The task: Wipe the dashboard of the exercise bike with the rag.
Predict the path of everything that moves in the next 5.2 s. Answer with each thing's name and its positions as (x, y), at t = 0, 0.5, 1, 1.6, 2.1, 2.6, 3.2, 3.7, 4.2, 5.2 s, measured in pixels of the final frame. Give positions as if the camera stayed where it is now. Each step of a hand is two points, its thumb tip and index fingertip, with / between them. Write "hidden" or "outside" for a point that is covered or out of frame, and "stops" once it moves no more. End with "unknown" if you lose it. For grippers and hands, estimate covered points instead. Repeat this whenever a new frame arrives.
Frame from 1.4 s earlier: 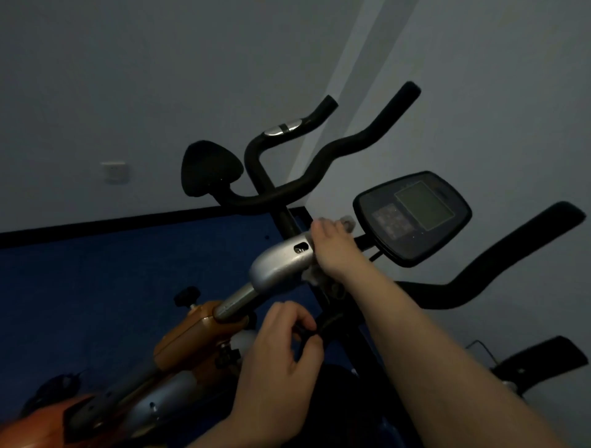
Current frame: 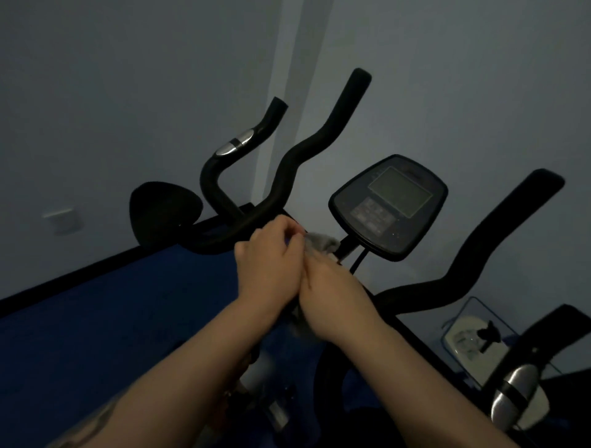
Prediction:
gray rag: (319, 248) (399, 208) (356, 226) (375, 221) (366, 229) (360, 173) (390, 216) (336, 235) (307, 262) outside
left hand: (294, 229)/(306, 232) (313, 246)/(316, 248) (310, 247)/(314, 253) (311, 246)/(314, 251) (312, 245)/(316, 250) (310, 246)/(313, 253) (308, 247)/(310, 251) (286, 255)/(298, 247) (279, 295)/(281, 256) outside
right hand: (295, 275)/(290, 250) (412, 177)/(403, 171) (358, 255)/(353, 222) (379, 254)/(373, 214) (366, 258)/(364, 227) (340, 187)/(350, 159) (377, 212)/(399, 183) (321, 246)/(317, 233) (301, 280)/(291, 255) outside

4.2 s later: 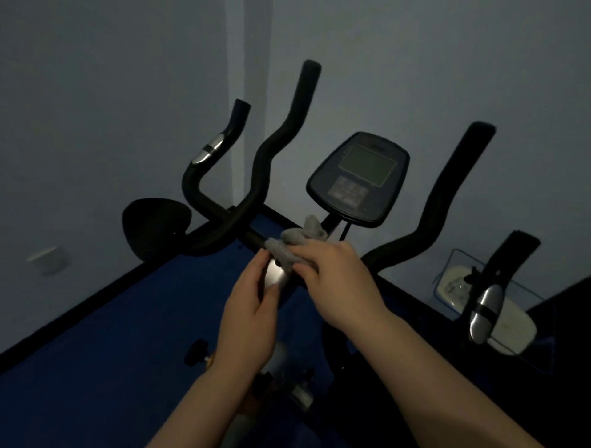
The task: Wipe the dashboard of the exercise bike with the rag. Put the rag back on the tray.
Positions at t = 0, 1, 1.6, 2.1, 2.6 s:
gray rag: (295, 242) outside outside (560, 359) (519, 312)
left hand: (277, 276)/(272, 242) outside (526, 423)/(515, 414) (513, 340)/(505, 341) (507, 306)/(499, 303)
right hand: (293, 258)/(280, 240) outside outside (572, 351)/(560, 343) (525, 311)/(519, 302)

